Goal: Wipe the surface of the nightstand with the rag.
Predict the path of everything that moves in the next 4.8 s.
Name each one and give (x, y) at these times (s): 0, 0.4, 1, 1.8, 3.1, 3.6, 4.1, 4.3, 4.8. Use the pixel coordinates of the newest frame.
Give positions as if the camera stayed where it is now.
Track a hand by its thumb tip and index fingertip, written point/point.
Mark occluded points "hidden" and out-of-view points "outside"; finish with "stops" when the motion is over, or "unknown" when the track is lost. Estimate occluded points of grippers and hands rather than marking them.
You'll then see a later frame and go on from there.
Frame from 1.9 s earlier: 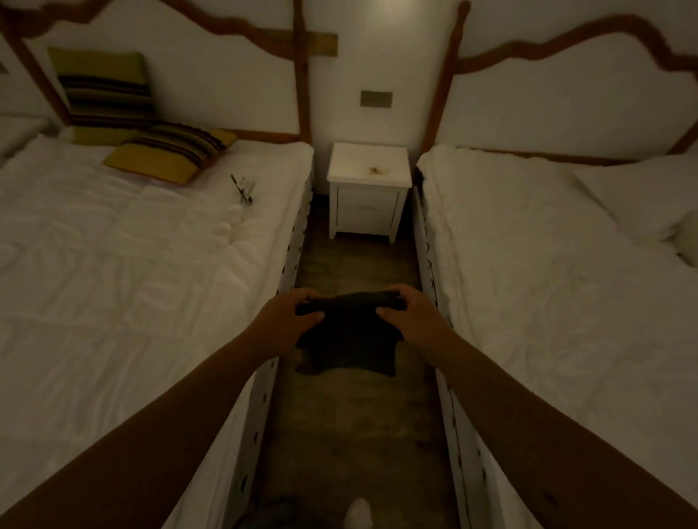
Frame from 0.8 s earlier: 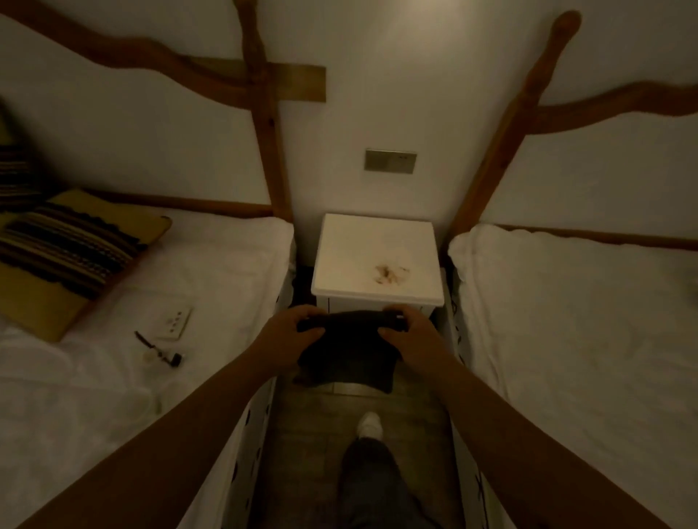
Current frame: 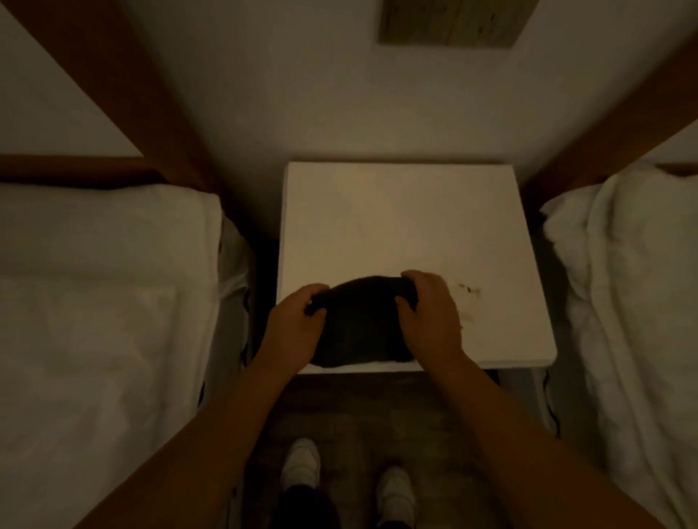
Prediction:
dark green rag: (362, 321) (355, 281) (420, 210) (376, 242) (383, 189) (344, 261) (394, 253) (499, 246) (336, 312)
left hand: (321, 310)/(333, 290) (312, 306)/(304, 279) (336, 277)/(313, 241) (327, 279)/(312, 246) (341, 278)/(311, 245) (335, 272)/(307, 247) (326, 270)/(306, 245) (329, 271)/(308, 244) (320, 266)/(311, 247)
right hand: (397, 295)/(403, 275) (326, 314)/(334, 272) (431, 224)/(431, 208) (379, 257)/(374, 238) (377, 192)/(386, 169) (355, 278)/(343, 253) (390, 253)/(383, 240) (500, 244)/(511, 225) (338, 322)/(333, 313)

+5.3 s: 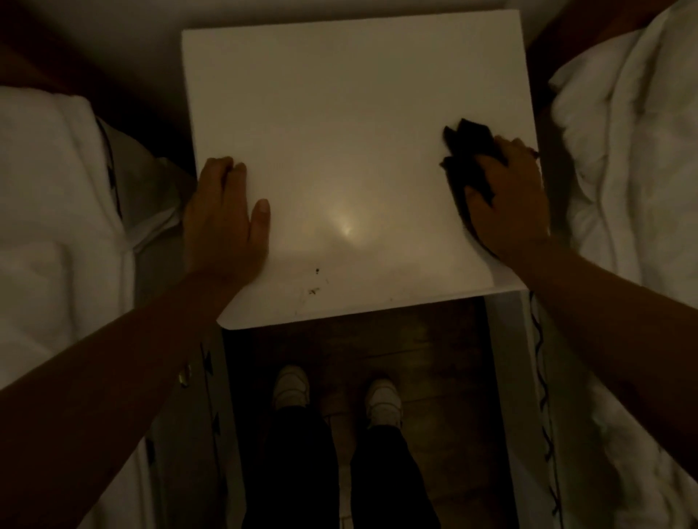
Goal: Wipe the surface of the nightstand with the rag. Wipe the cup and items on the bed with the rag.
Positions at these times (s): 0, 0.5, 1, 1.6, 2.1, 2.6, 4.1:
dark green rag: (473, 164) (276, 269) (453, 215) (239, 246) (316, 310) (518, 301) outside
left hand: (262, 199)/(239, 167) (249, 202)/(231, 166) (248, 202)/(232, 167) (201, 190)/(219, 175) (316, 336)/(284, 288) (418, 348)/(403, 301) outside
right hand: (471, 190)/(478, 160) (280, 289)/(277, 277) (453, 244)/(454, 210) (241, 286)/(243, 246) (332, 327)/(323, 323) (516, 330)/(517, 293) outside

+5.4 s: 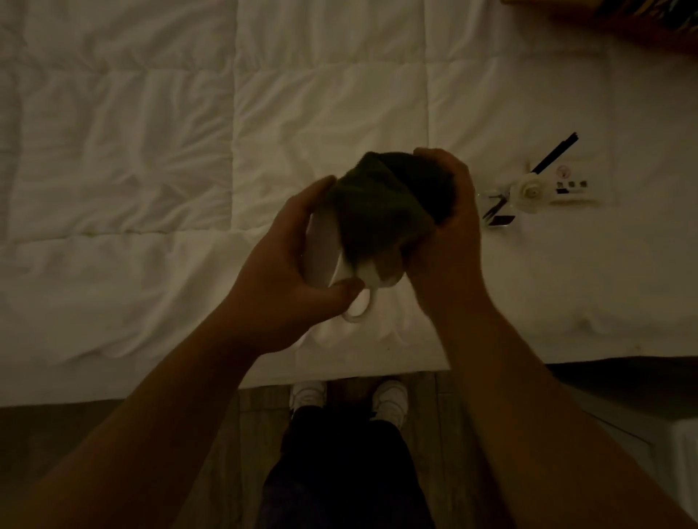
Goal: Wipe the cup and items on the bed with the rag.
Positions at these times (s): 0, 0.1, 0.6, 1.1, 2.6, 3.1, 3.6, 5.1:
dark green rag: (390, 202) (406, 194) (415, 209) (450, 198) (464, 190) (452, 228) (466, 283) (417, 275)
white mug: (349, 256) (362, 249) (386, 272) (399, 230) (402, 241) (397, 215) (423, 211) (365, 235)
left hand: (367, 283)/(338, 191) (372, 278)/(346, 180) (403, 309)/(394, 208) (396, 244)/(371, 190) (427, 253)/(383, 231) (400, 224)/(378, 202) (450, 226)/(402, 162) (387, 278)/(359, 183)
right hand: (396, 190)/(408, 158) (411, 193)/(422, 153) (395, 195)/(411, 170) (464, 214)/(422, 194) (464, 188)/(481, 173) (455, 218)/(465, 201) (487, 252)/(454, 238) (429, 269)/(405, 241)

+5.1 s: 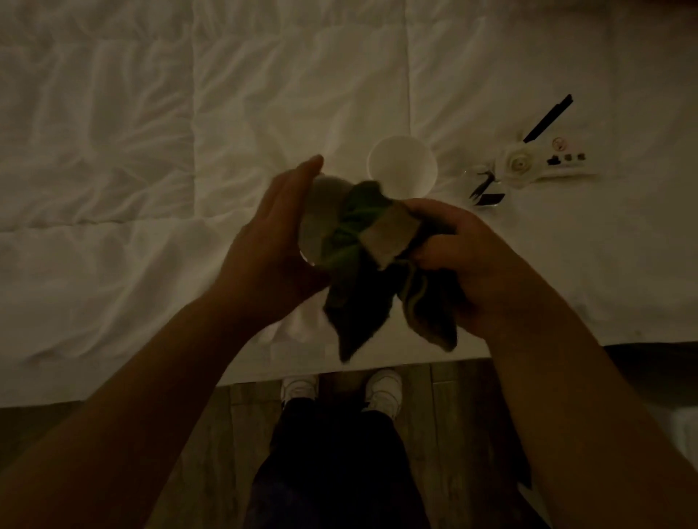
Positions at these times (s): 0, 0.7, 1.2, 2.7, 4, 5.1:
dark green rag: (382, 262) (477, 262) (456, 214) (483, 218) (474, 269) (493, 302)
white mug: (329, 218) (301, 159) stops
white mug: (401, 168) (401, 168) (400, 242) (385, 226) (410, 216) (405, 227)
left hand: (356, 266)/(319, 158) (433, 203)/(415, 115) (447, 269)/(444, 199) (420, 230)/(389, 199) (440, 251)/(383, 161) (437, 268)/(415, 158)
right hand: (396, 255)/(367, 222) (504, 274)/(493, 226) (433, 227)/(453, 181) (473, 222)/(486, 196) (501, 244)/(495, 219) (530, 334)/(502, 275)

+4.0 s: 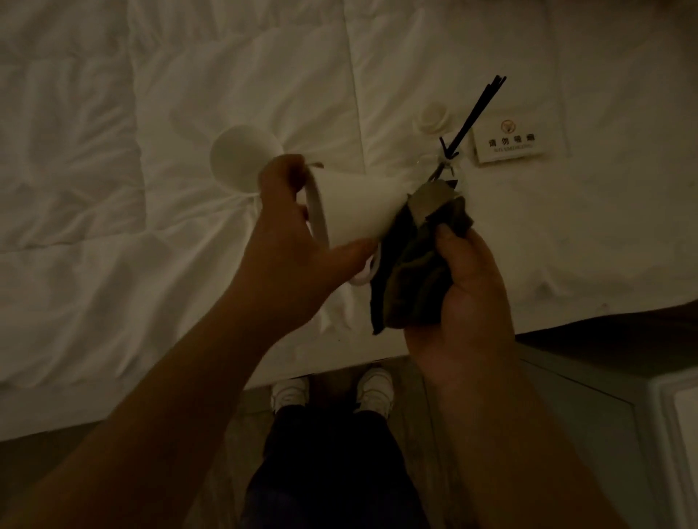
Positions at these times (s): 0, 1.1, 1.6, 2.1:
dark green rag: (417, 256) (426, 287) (569, 227) (694, 175)
white mug: (354, 209) (352, 221) (368, 178) (381, 139)
left hand: (379, 241)/(314, 156) (383, 259)/(347, 151) unknown
right hand: (437, 228)/(432, 204) (465, 315)/(433, 258) unknown

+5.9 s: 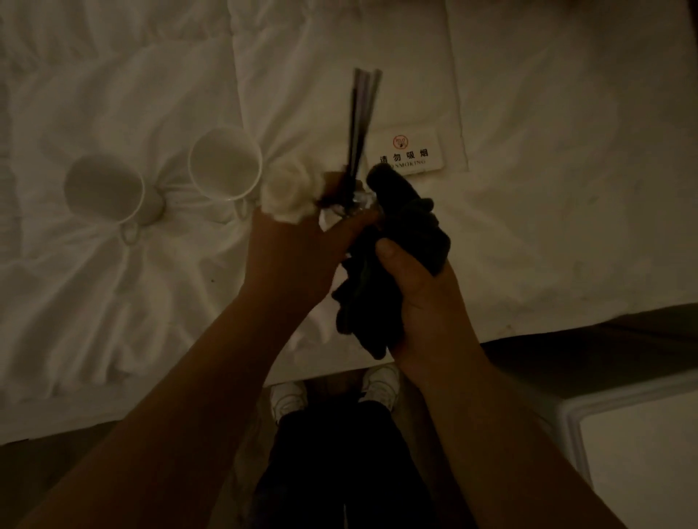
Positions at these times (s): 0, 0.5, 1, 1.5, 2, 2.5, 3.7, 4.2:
dark green rag: (390, 256) (482, 248) (509, 231) (577, 219) (520, 164) (480, 192) (491, 193) (453, 229)
reed diffuser with white flower: (351, 202) (324, 173) stops
white no-smoking sign: (404, 151) (404, 151) (404, 151) (417, 153) (425, 187) (438, 235) (419, 229) (419, 231)
left hand: (362, 212)/(353, 191) (333, 164)/(327, 148) (387, 240)/(359, 198) (401, 183)/(405, 126) (516, 212)/(501, 97) (414, 175)/(456, 184) (375, 204)/(390, 196) (431, 179)/(461, 180)
right hand: (377, 246)/(376, 222) (524, 222)/(486, 196) (562, 212)/(519, 186) (644, 199)/(603, 161) (491, 164)/(505, 136) (463, 183)/(488, 164) (472, 170)/(481, 159) (445, 200)/(448, 180)

